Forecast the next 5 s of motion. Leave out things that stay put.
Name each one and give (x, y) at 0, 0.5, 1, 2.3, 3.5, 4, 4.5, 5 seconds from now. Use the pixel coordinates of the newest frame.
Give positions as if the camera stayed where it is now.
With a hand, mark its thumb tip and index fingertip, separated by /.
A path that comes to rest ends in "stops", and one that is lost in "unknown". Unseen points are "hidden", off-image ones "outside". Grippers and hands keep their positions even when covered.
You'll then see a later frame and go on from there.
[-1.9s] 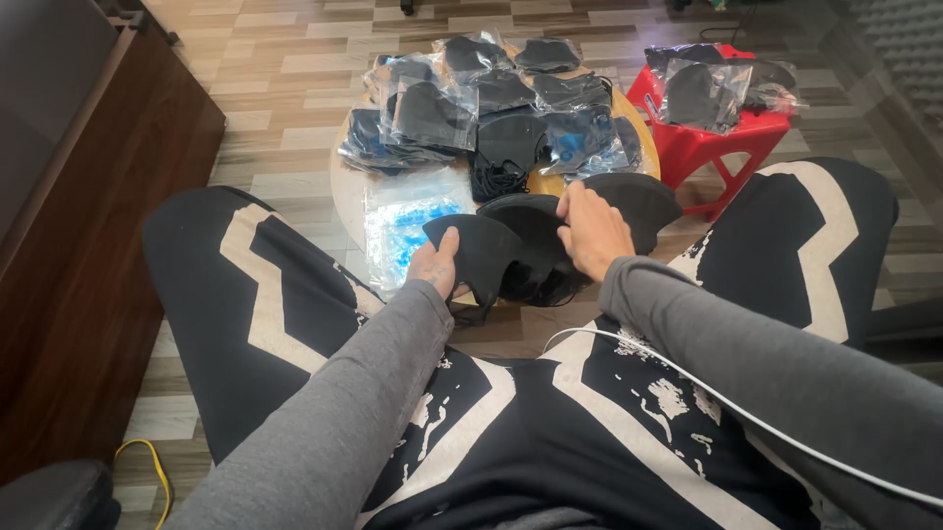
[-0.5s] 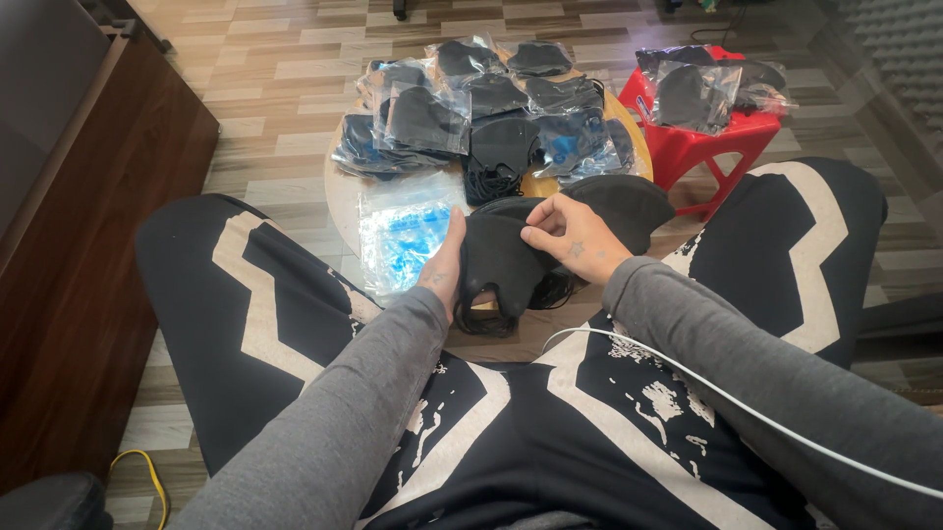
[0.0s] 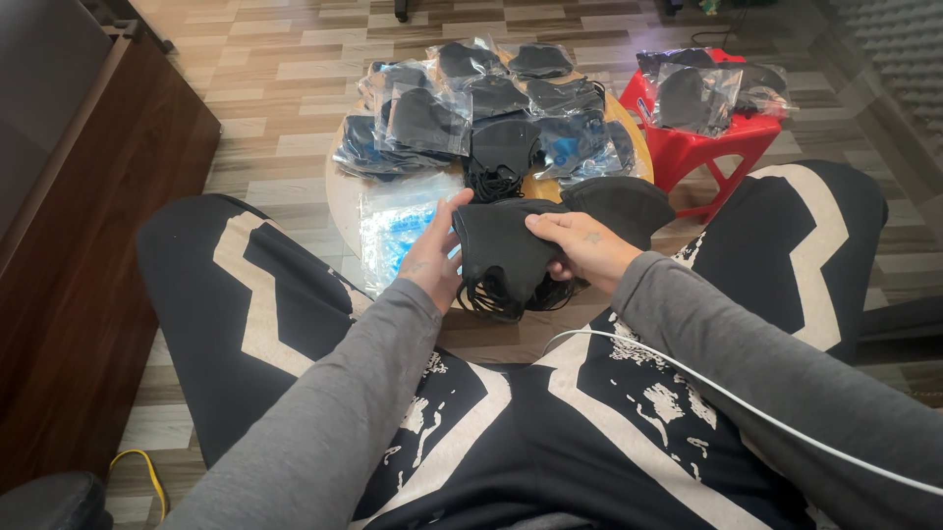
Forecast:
stack of black face masks: (504, 250) (505, 250) (467, 251) (460, 242) (481, 255) (495, 257) (506, 255) (504, 252)
black face mask: hidden hidden (523, 236) (546, 235) (500, 251) (508, 254) hidden hidden
left hand: (443, 197)/(466, 191) (465, 204)/(475, 217) (450, 235)/(441, 245) (443, 232)/(434, 242) (491, 230)/(480, 235) (473, 220)/(462, 247) (454, 202)/(480, 198) (481, 206)/(495, 219)
right hand: (527, 219)/(521, 243) (522, 218)/(516, 231) (533, 249)/(537, 246) (574, 218)/(565, 207) (525, 223)/(529, 220) (528, 226)/(536, 216) (524, 220)/(510, 239) (522, 212)/(515, 230)

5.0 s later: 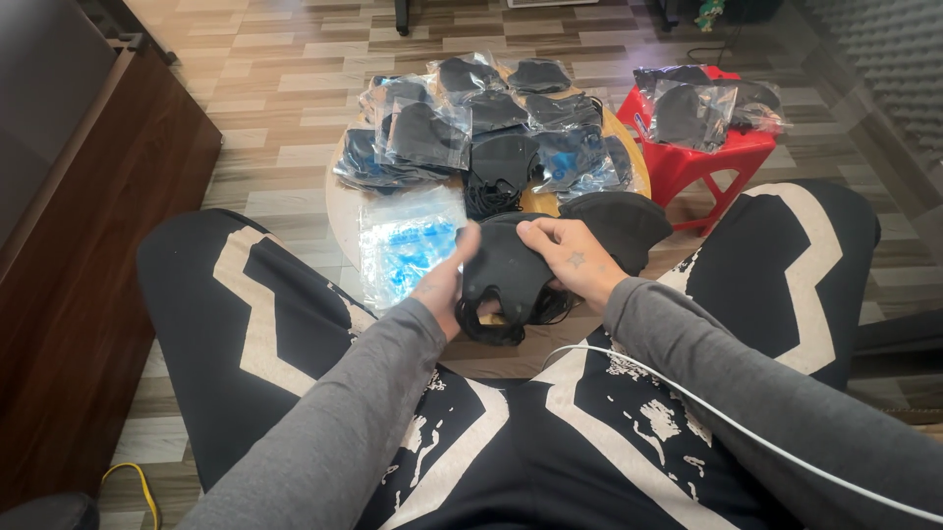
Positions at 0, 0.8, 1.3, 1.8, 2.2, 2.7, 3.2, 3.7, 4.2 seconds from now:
stack of black face masks: (504, 268) (470, 266) (468, 265) (463, 259) (483, 273) (495, 275) (504, 270) (507, 272) (479, 269)
black face mask: hidden (523, 248) (527, 246) (551, 257) (501, 271) (509, 272) hidden hidden hidden
left hand: (481, 223)/(495, 235) (458, 247)/(447, 257) (456, 252)/(444, 260) (448, 249)/(436, 257) (485, 252)/(477, 260) (480, 230)/(471, 261) (451, 215)/(479, 210) (456, 219)/(484, 215) (459, 252)/(451, 260)
right hand: (522, 228)/(515, 246) (535, 274)/(539, 258) (556, 240)/(556, 225) (581, 223)/(575, 220) (530, 255)/(531, 244) (529, 254)/(537, 242) (530, 241)/(521, 260) (525, 241)/(517, 257) (532, 250)/(533, 254)

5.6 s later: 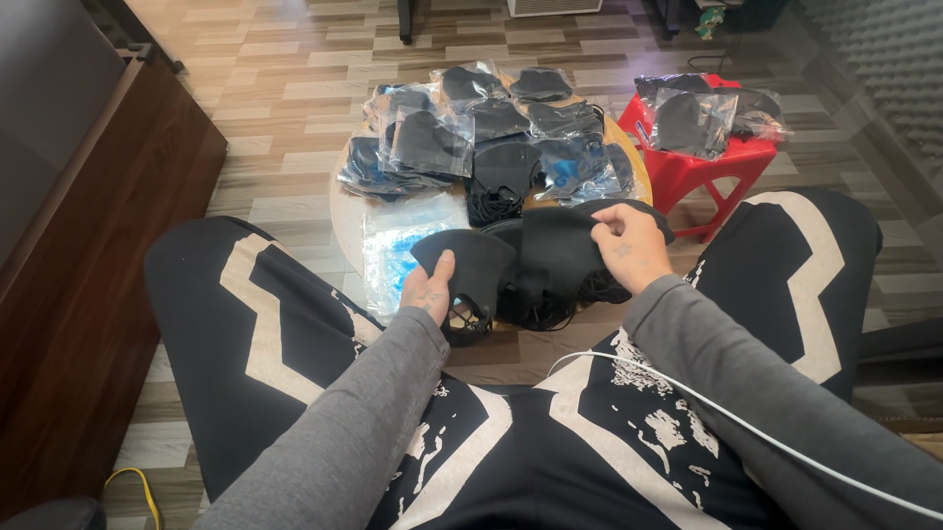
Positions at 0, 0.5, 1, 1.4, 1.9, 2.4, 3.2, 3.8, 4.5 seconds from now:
stack of black face masks: (469, 265) (487, 281) (499, 282) (508, 277) (510, 279) (478, 273) (476, 273) (471, 269) (490, 278)
black face mask: (563, 247) (507, 279) (511, 281) hidden hidden hidden hidden hidden hidden
black face mask: hidden hidden hidden hidden hidden (526, 252) (526, 252) (538, 244) (506, 273)
left hand: (447, 250)/(438, 263) (487, 255)/(477, 261) (486, 239)/(476, 267) (453, 222)/(476, 218) (459, 222)/(488, 223) (464, 260)/(451, 268) (453, 264)/(439, 271) (454, 261)/(437, 269) (487, 257)/(478, 261)
right hand: (600, 228)/(593, 217) (532, 261)/(536, 255) (535, 259)/(542, 250) (535, 247)/(524, 266) (528, 245)/(519, 263) (538, 253)/(541, 260) (544, 271)/(549, 258) (574, 223)/(568, 216) (533, 258)/(539, 254)

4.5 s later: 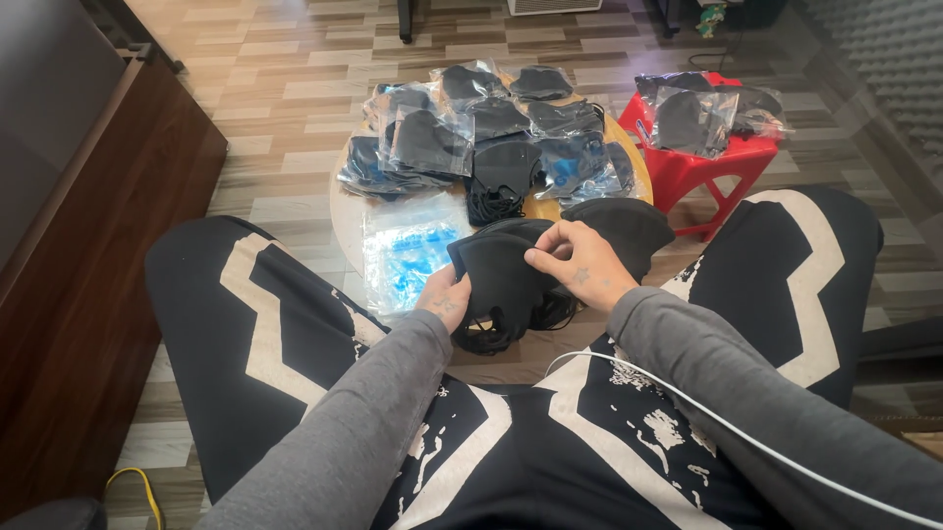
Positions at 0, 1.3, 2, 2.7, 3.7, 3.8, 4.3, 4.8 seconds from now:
stack of black face masks: (489, 277) (509, 274) (469, 271) (469, 273) (457, 259) (454, 258) (477, 271) (490, 277)
black face mask: hidden hidden (525, 252) (525, 252) (566, 242) (555, 249) (510, 271) (514, 273)
left hand: (486, 256)/(477, 260) (459, 221)/(484, 223) (435, 266)/(426, 271) (437, 267)/(424, 273) (424, 254)/(417, 261) (425, 249)/(419, 256) (479, 250)/(468, 255) (485, 216)/(481, 257)
right hand: (532, 257)/(539, 253) (525, 240)/(519, 261) (537, 281)/(539, 271) (538, 280)/(539, 266) (610, 222)/(598, 211) (595, 231)/(585, 219) (540, 257)/(546, 252) (539, 252)/(549, 244)

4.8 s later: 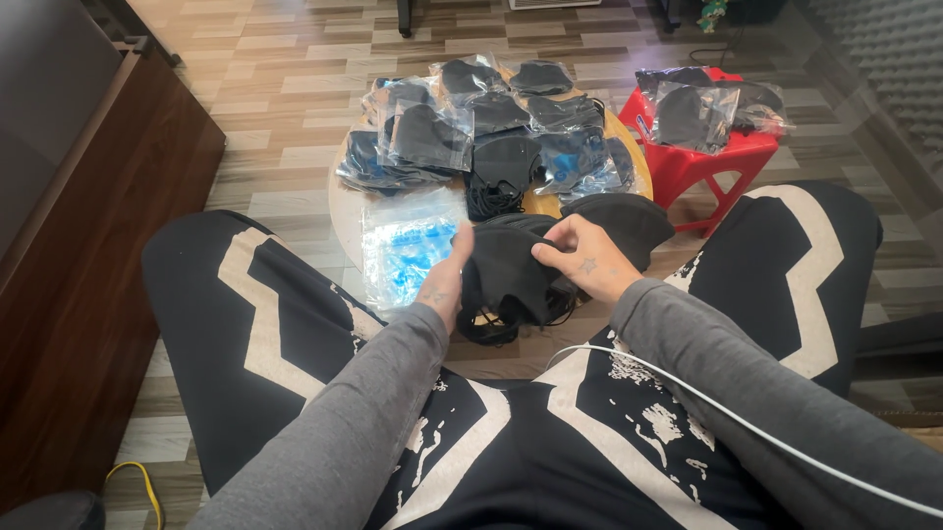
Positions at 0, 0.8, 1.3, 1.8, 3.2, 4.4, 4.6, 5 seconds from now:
stack of black face masks: (491, 272) (508, 271) (507, 281) (474, 269) (471, 266) (513, 265) stops
black face mask: hidden hidden hidden (524, 248) (525, 284) hidden hidden hidden
left hand: (486, 210)/(482, 252) (468, 220)/(485, 213) (507, 253)/(494, 263) (448, 260)/(435, 271) (463, 246)/(448, 257) (458, 218)/(464, 206) (463, 221)/(474, 212) (468, 222)/(480, 221)
right hand: (539, 248)/(549, 239) (521, 241)/(516, 267) (512, 245)/(515, 262) (537, 270)/(537, 261) (539, 243)/(529, 252) (528, 236)/(526, 262) stops

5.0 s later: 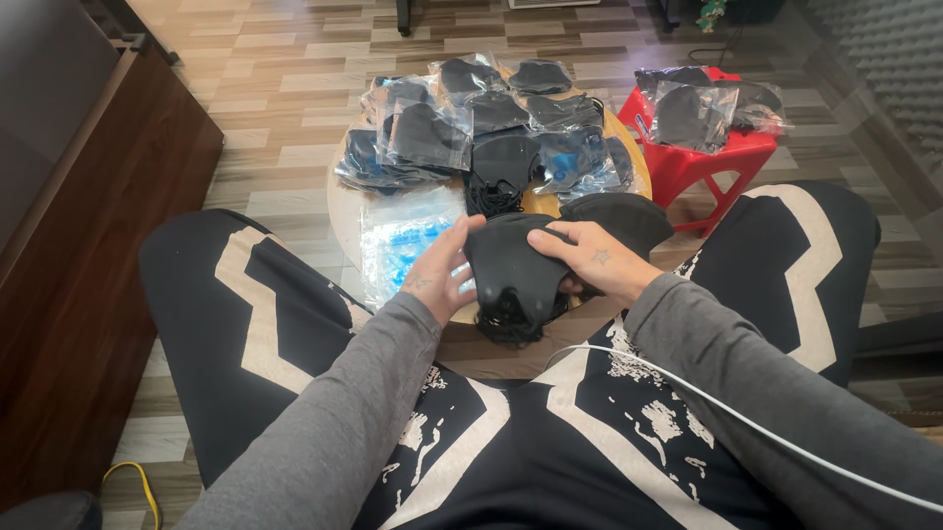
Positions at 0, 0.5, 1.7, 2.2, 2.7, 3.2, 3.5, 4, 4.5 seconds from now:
stack of black face masks: (516, 268) (529, 261) (535, 263) (534, 264) (533, 263) (530, 264) (532, 265) (564, 194) (547, 243)
clear plastic bag: (402, 243) (402, 243) (402, 243) (402, 243) (432, 238) (432, 241) (435, 242) (465, 244) (486, 268)
left hand: (467, 219)/(479, 220) (506, 251)/(498, 248) (408, 261)/(377, 257) (413, 275)/(377, 252) (405, 259)/(371, 251) (429, 246)/(407, 247) (426, 232)/(414, 234) (485, 230)/(468, 224) (522, 241)/(507, 225)
right hand: (526, 237)/(531, 262) (521, 238)/(535, 231) (534, 244)/(539, 241) (530, 244)/(538, 238) (530, 244)/(539, 236) (529, 246)/(534, 240) (523, 245)/(529, 235) (554, 168)/(559, 149) (526, 233)/(527, 219)

